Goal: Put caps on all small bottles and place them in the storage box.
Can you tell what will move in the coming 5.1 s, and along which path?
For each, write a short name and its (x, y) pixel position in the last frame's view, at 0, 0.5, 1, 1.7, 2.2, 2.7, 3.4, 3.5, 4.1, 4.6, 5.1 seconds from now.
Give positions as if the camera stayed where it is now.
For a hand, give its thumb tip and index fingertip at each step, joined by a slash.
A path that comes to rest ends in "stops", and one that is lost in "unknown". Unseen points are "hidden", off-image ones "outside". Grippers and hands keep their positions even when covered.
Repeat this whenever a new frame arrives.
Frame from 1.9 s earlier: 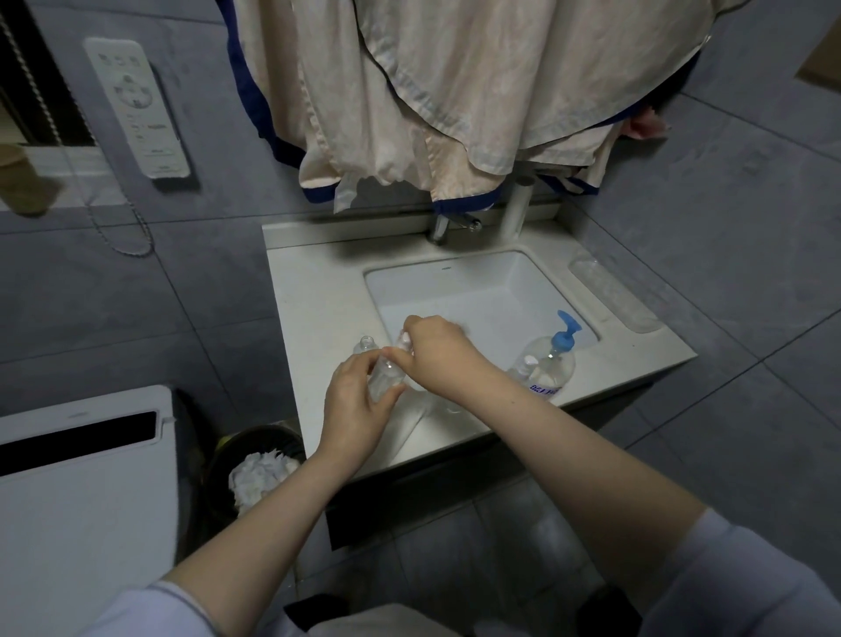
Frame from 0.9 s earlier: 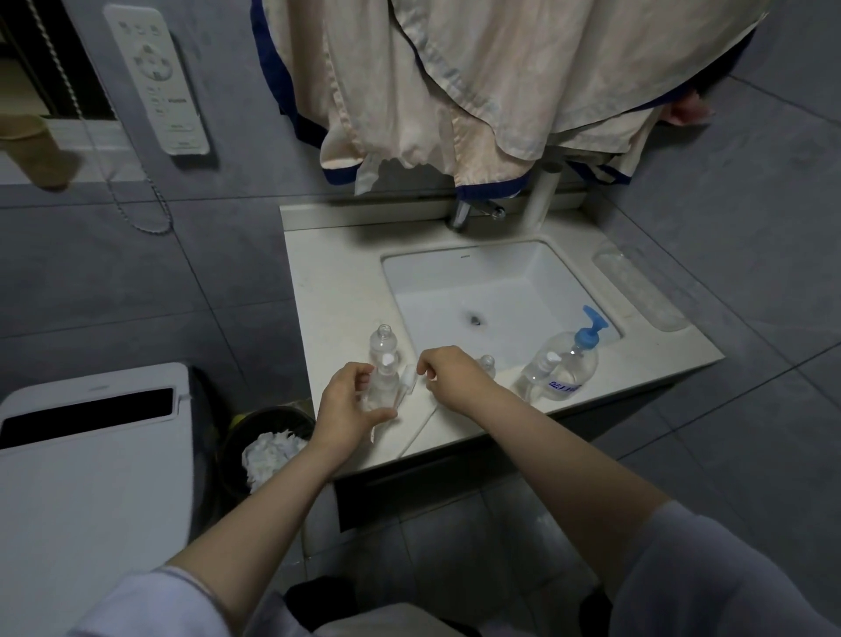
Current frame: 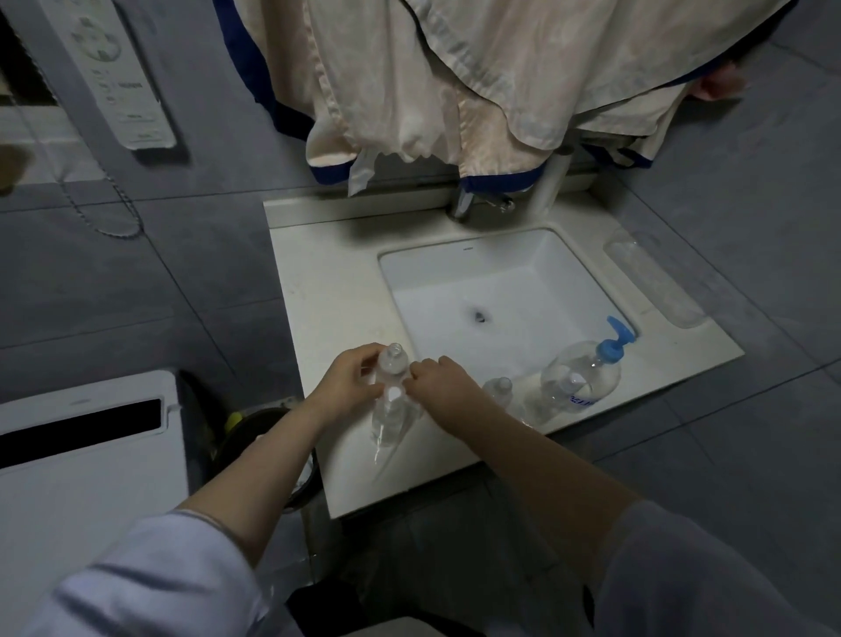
small clear spray bottle: (393, 364) (393, 349) (408, 324) (410, 320) (449, 300) (450, 296) (452, 295) (455, 294) (460, 297) (435, 316) (400, 349)
white spray cap with tube: (411, 382) (450, 337) (507, 271) (512, 261) (489, 268) (485, 273) (488, 269) (488, 270) (491, 273) (459, 291) (401, 326)
left hand: (392, 387)/(396, 361) (403, 371)/(393, 353) (415, 344)/(407, 320) (416, 341)/(407, 317) (456, 321)/(452, 290) (456, 318)/(454, 287) (457, 318)/(457, 290) (460, 319)/(458, 290) (467, 323)/(466, 294) (436, 341)/(435, 317) (403, 373)/(397, 354)
right hand: (423, 388)/(413, 384) (473, 363)/(452, 362) (505, 273)/(509, 259) (505, 264)/(513, 247) (483, 272)/(485, 254) (473, 276)/(476, 258) (472, 270)/(481, 261) (470, 277)/(475, 257) (474, 278)/(484, 272) (456, 297)/(468, 282) (467, 344)/(471, 336)

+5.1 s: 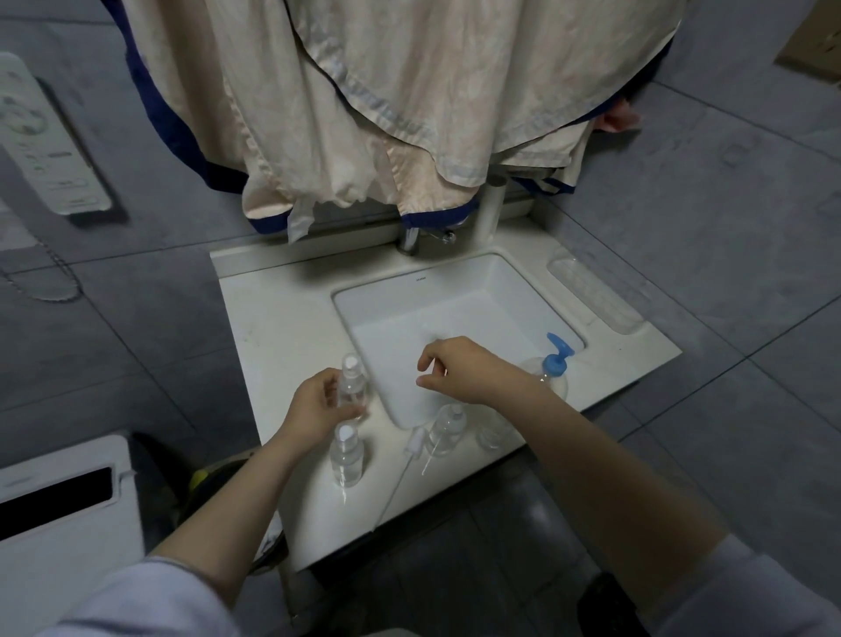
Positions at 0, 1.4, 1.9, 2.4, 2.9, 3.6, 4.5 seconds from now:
small clear spray bottle: (447, 428) (448, 425) (444, 466) (405, 487) (428, 454) (448, 406) (465, 389)
white spray cap with tube: (415, 443) hidden hidden (411, 449) (469, 359) (551, 339) (486, 365)
left hand: (359, 411)/(351, 392) (468, 436)/(436, 406) (459, 459)/(439, 472) (423, 487)/(401, 491) (446, 460)/(424, 465) (463, 412)/(441, 424) (476, 404)/(465, 393)
right hand: (416, 375)/(420, 366) (478, 375)/(471, 370) (457, 394)/(440, 392) (418, 447)/(404, 439) (460, 368)/(465, 356) (534, 345)/(538, 344) (475, 380)/(473, 356)

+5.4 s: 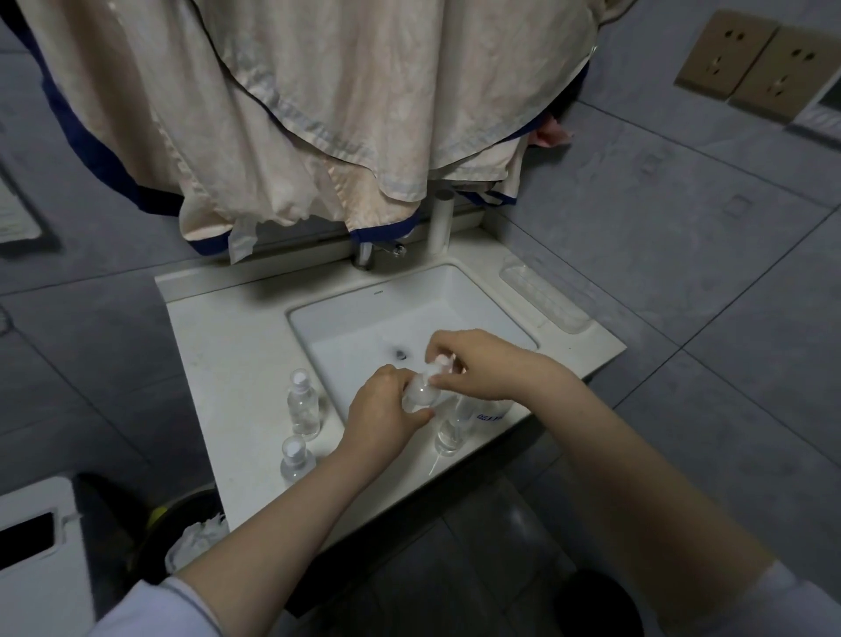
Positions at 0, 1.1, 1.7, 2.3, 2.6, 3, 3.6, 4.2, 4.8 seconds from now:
small clear spray bottle: (297, 464) (297, 464) (297, 464) (297, 464) (297, 464) (297, 471) (306, 452) (327, 429) (392, 271)
small clear spray bottle: (304, 407) (304, 407) (304, 407) (304, 407) (304, 407) (304, 407) (304, 407) (303, 401) (373, 235)
small clear spray bottle: (420, 391) (425, 394) (400, 432) (404, 438) (404, 438) (398, 440) (387, 432) (391, 421) (453, 245)
small clear spray bottle: (455, 427) (455, 427) (455, 427) (453, 424) (438, 426) (429, 431) (416, 431) (418, 420) (485, 253)
white spray cap with tube: (300, 381) (300, 381) (300, 381) (300, 381) (300, 381) (300, 381) (300, 381) (298, 380) (362, 215)
white spray cap with tube: (438, 368) (443, 367) (402, 412) (407, 412) (407, 412) (403, 415) (390, 398) (400, 387) (479, 208)
left hand: (431, 408)/(419, 389) (434, 407)/(423, 397) (417, 442)/(404, 437) (397, 478)/(376, 437) (330, 521)/(289, 517) (338, 480)/(304, 467) (331, 468)/(322, 426) (344, 447)/(346, 409) (416, 285)/(410, 242)
right hand: (420, 371)/(433, 361) (426, 370)/(440, 359) (460, 448)/(471, 424) (437, 446)/(443, 431) (419, 447)/(421, 429) (396, 463)/(403, 430) (382, 448)/(387, 433) (386, 437)/(394, 419) (445, 255)/(452, 249)

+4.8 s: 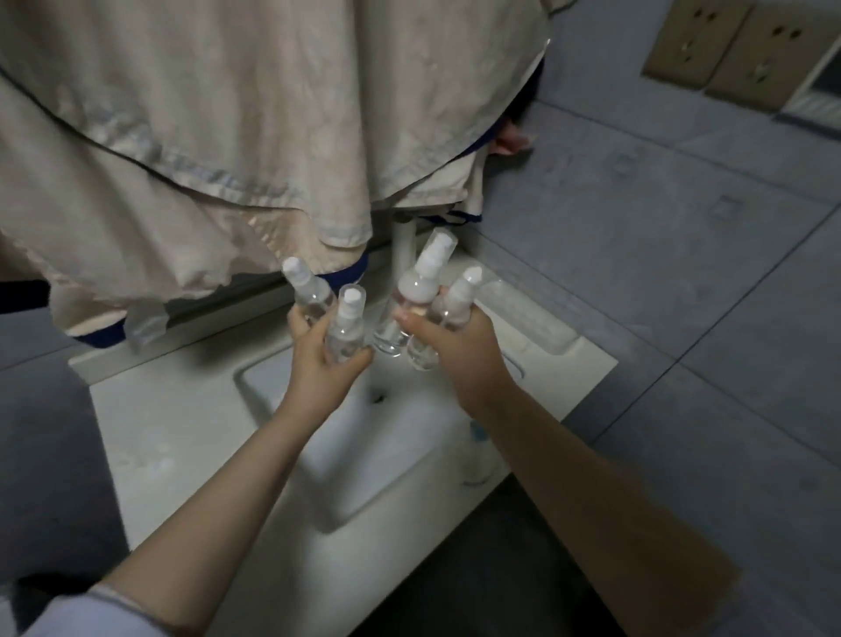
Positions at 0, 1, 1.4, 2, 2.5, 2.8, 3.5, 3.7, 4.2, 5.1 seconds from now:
small clear spray bottle: (344, 330) (529, 243) (525, 266) (526, 280) (531, 281) (535, 275) (555, 264) (550, 274) stops
small clear spray bottle: (313, 296) (542, 208) (539, 225) (545, 230) (556, 226) (577, 220) (577, 220) (577, 220) (577, 220) (571, 235)
small clear spray bottle: (410, 299) (585, 272) (567, 288) (561, 290) (565, 290) (569, 286) (574, 281) stops
small clear spray bottle: (447, 315) (602, 283) (582, 297) (576, 299) (582, 303) (585, 303) (585, 305) (586, 301) (580, 298) (578, 296)
white spray cap with tube: (297, 272) (513, 205) (509, 234) (513, 246) (515, 249) (521, 244) (521, 244) (521, 244) (527, 247) (537, 252)
white spray cap with tube: (436, 251) (604, 244) (580, 264) (572, 267) (578, 268) (583, 264) (592, 256) stops
left hand: (373, 348)/(360, 296) (544, 260)/(535, 243) (541, 272)/(529, 262) (543, 291)/(524, 272) (536, 295)/(522, 274) (536, 288)/(519, 276) (553, 257)/(559, 257) (555, 263)/(556, 260) (536, 241)/(524, 217) (539, 267)/(536, 258)
right hand: (400, 316)/(410, 302) (574, 278)/(581, 278) (559, 300)/(566, 295) (551, 299)/(560, 293) (554, 301)/(568, 295) (558, 302)/(573, 296) (571, 317)/(585, 310) (572, 313)/(583, 302) (566, 309)/(577, 299) (560, 296)/(580, 299)

